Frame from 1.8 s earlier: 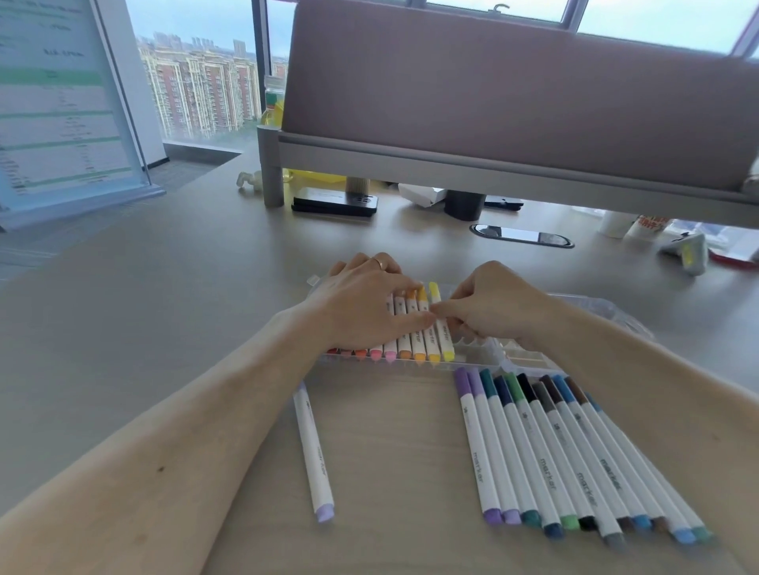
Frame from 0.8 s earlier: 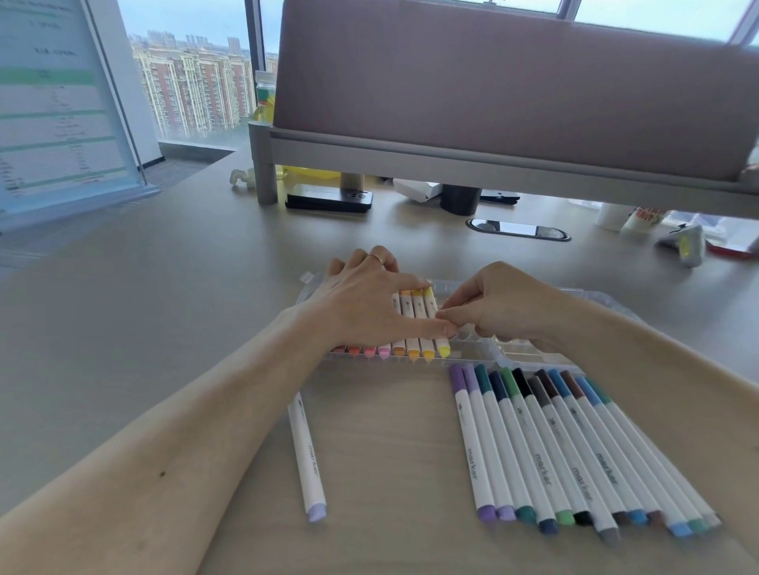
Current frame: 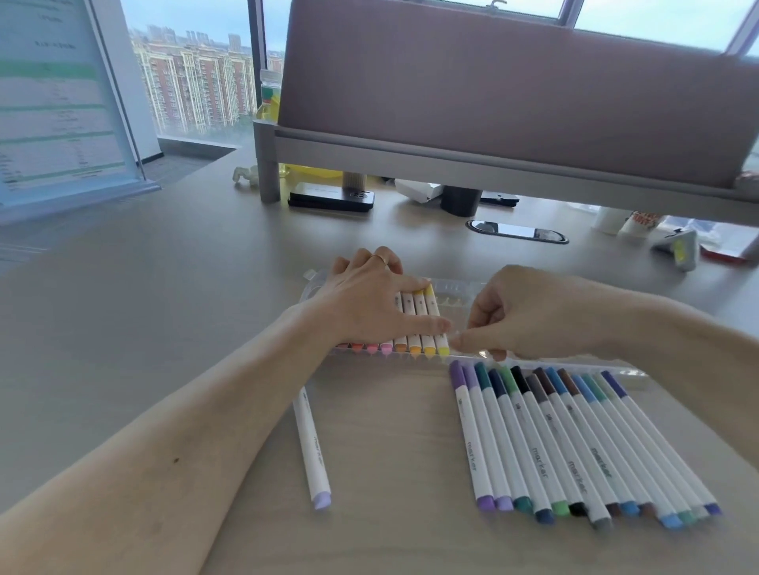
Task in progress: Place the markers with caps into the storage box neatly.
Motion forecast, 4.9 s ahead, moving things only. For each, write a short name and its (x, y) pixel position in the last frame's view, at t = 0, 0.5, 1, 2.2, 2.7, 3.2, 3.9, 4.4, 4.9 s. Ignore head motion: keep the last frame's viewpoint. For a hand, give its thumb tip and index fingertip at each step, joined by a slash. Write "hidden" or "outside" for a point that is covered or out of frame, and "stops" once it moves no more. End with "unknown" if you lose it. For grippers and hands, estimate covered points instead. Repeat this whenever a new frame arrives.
purple-capped marker: (470, 435) (462, 433) (450, 310) (434, 322) stops
pale lavender-capped marker: (310, 441) (310, 441) (310, 441) (310, 441) (310, 441) (396, 418) (432, 419) stops
light purple-capped marker: (486, 436) (486, 436) (486, 436) (486, 436) (486, 436) (486, 436) (479, 435) (464, 320) (446, 320)
left hand: (450, 321)/(430, 280) (448, 321)/(426, 281) (429, 317)/(416, 277) (448, 320)/(433, 283) (416, 309)/(423, 303) (423, 302)/(432, 290) (422, 298)/(435, 288) (437, 312)/(433, 285) (439, 308)/(433, 282)
right hand: (442, 338)/(483, 357) (436, 402)/(479, 411) (445, 288)/(458, 312) (434, 302)/(444, 312) (313, 383)/(356, 406) (370, 417)/(412, 425) (451, 383)/(485, 394) (440, 285)/(461, 310) (429, 292)/(455, 313)

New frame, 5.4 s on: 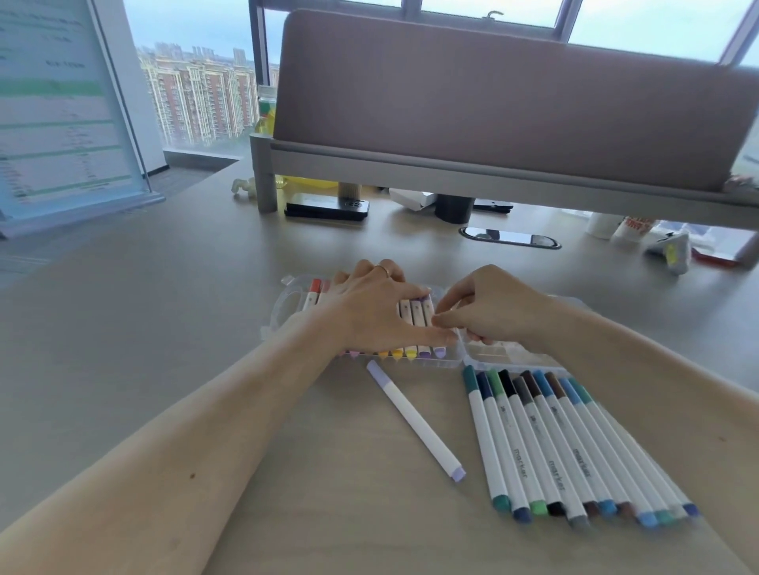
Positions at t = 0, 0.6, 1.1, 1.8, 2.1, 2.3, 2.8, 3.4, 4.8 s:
pale lavender-capped marker: (415, 421) (414, 420) (478, 344) (436, 331) stops
black-capped marker: (529, 442) (529, 442) (529, 442) (529, 442) (529, 442) (529, 442) (529, 442) (529, 442) (461, 320)
left hand: (451, 336)/(429, 289) (427, 318)/(431, 286) (428, 321)/(417, 290) (448, 336)/(434, 279) (448, 339)/(435, 283) (451, 339)/(432, 283) (449, 340)/(432, 292) (444, 331)/(433, 293) (476, 331)/(459, 272)
right hand: (435, 319)/(438, 321) (384, 418)/(423, 408) (457, 332)/(458, 351) (410, 315)/(446, 337) (433, 323)/(449, 335) (438, 328)/(449, 333) (439, 334)/(449, 334) (515, 408)/(537, 417) (463, 309)/(459, 319)

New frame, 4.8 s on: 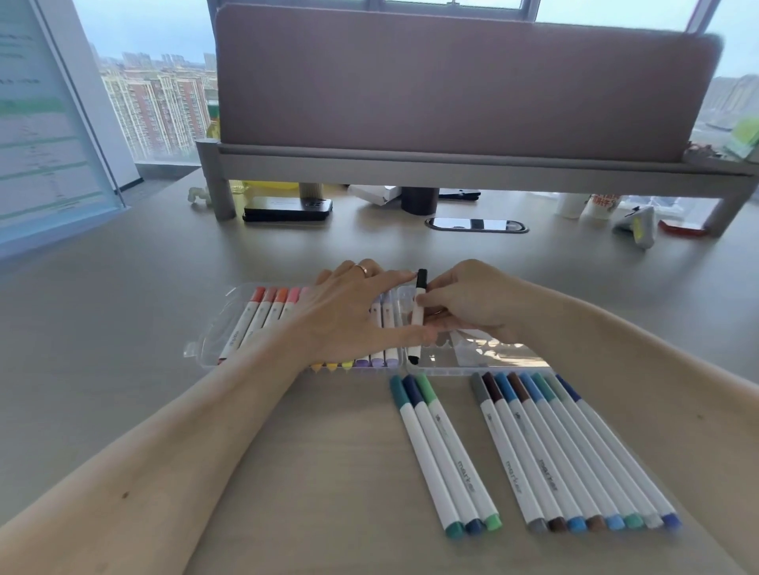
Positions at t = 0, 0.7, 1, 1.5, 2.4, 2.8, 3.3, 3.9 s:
black-capped marker: (417, 317) (411, 329) stops
dark brown-capped marker: (522, 451) (522, 451) (522, 451) (518, 450) (442, 311) (428, 326) stops
left hand: (429, 327)/(414, 266) (432, 342)/(409, 282) (437, 340)/(413, 287) (431, 329)/(411, 286) (418, 310)/(411, 281) (407, 299)/(411, 280) (434, 327)/(411, 279) (444, 335)/(420, 286)
right hand: (419, 304)/(417, 315) (410, 322)/(416, 308) (410, 322)/(413, 304) (495, 392)/(517, 407) (431, 292)/(433, 299) (402, 301)/(430, 330) (421, 325)/(429, 336) (459, 309)/(467, 313)

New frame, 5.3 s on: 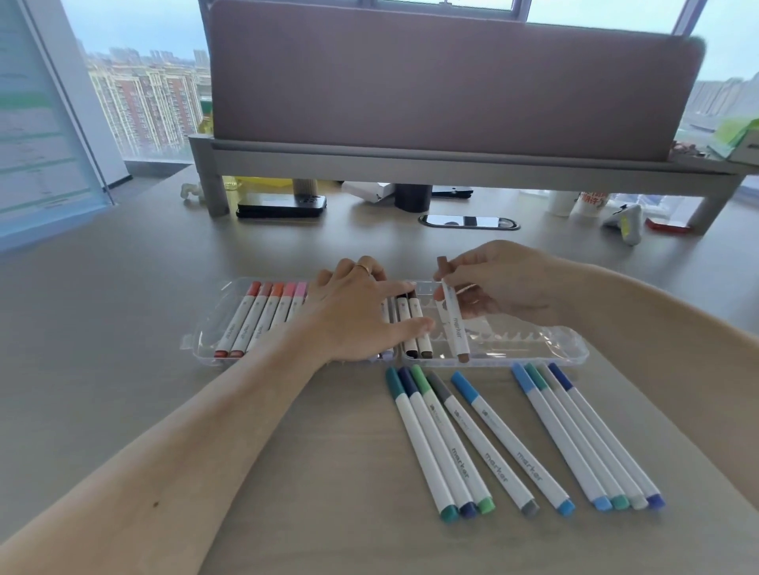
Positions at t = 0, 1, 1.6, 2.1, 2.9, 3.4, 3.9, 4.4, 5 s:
brown-capped marker: (453, 309) (432, 322) stops
gray-capped marker: (480, 442) (480, 442) (480, 442) (481, 441) (469, 317) (446, 320) (447, 323) (445, 322) (439, 326)
left hand: (430, 318)/(414, 281) (433, 319)/(413, 279) (452, 330)/(426, 284) (446, 323)/(424, 285) (448, 323)/(425, 284) (455, 328)/(432, 277) (462, 328)/(437, 286) (460, 327)/(438, 286) (454, 323)/(434, 284)
right hand: (446, 283)/(433, 290) (426, 318)/(432, 297) (437, 298)/(445, 292) (443, 398)/(475, 398) (456, 290)/(463, 310) (423, 295)/(440, 314) (444, 322)/(446, 329) (444, 321)/(447, 320) (548, 376)/(570, 390)

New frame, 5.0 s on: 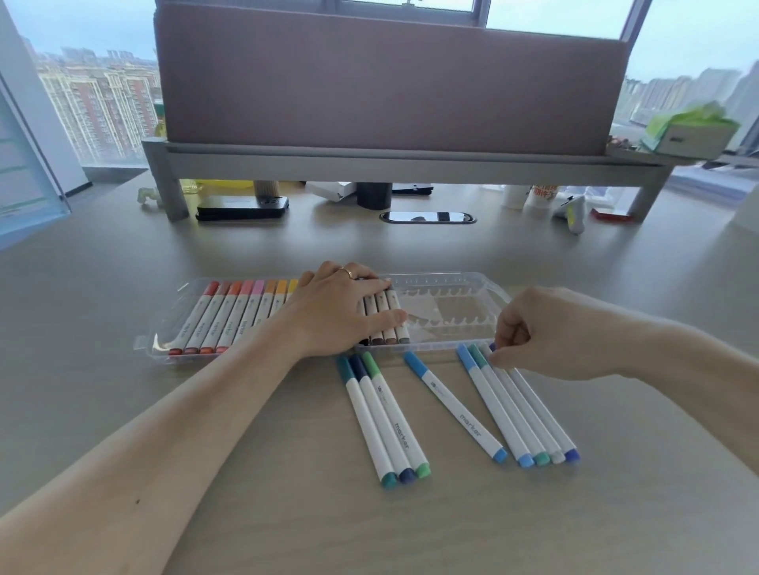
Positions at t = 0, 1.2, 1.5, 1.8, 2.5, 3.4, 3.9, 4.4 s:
light gray-capped marker: (521, 403) (418, 295) (398, 299) (395, 308) stops
navy-capped marker: (381, 417) (381, 417) (381, 417) (381, 417) (381, 417) (388, 346) (402, 291) (406, 305)
left hand: (405, 311)/(389, 276) (385, 306)/(376, 277) (416, 315)/(396, 251) (413, 318)/(390, 268) (405, 312)/(392, 278) (375, 304)/(387, 280) (387, 281)/(387, 269) (417, 314)/(399, 258)
right hand: (488, 354)/(507, 365) (417, 282)/(409, 283) (399, 287)/(391, 291) (391, 299)/(395, 292) (390, 289)/(396, 277) (370, 300)/(376, 334) (399, 274)/(389, 282) (397, 284)/(394, 285)

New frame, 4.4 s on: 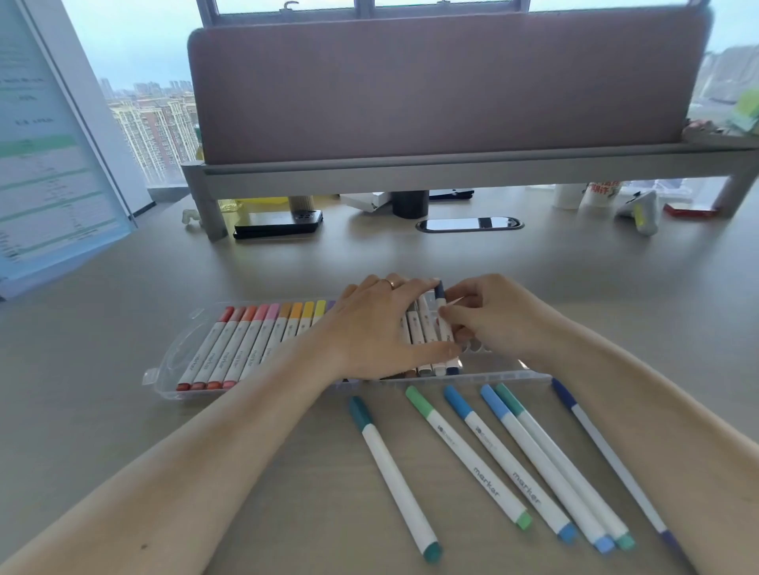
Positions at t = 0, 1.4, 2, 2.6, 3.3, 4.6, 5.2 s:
royal blue-capped marker: (614, 461) (614, 461) (591, 433) (464, 318) (460, 337) (446, 339) (446, 339)
sky blue-capped marker: (510, 464) (510, 464) (510, 464) (510, 464) (510, 464) (509, 462) (481, 384)
left hand: (457, 341)/(436, 276) (457, 340)/(444, 295) (462, 341)/(444, 296) (435, 317)/(440, 288) (474, 338)/(452, 292) (448, 316)/(442, 289) (446, 316)/(442, 288)
right hand: (434, 306)/(431, 306) (490, 301)/(507, 310) (542, 379)/(560, 408) (457, 303)/(452, 303) (455, 318)/(453, 303) (438, 402)/(482, 396) (450, 327)/(468, 353)

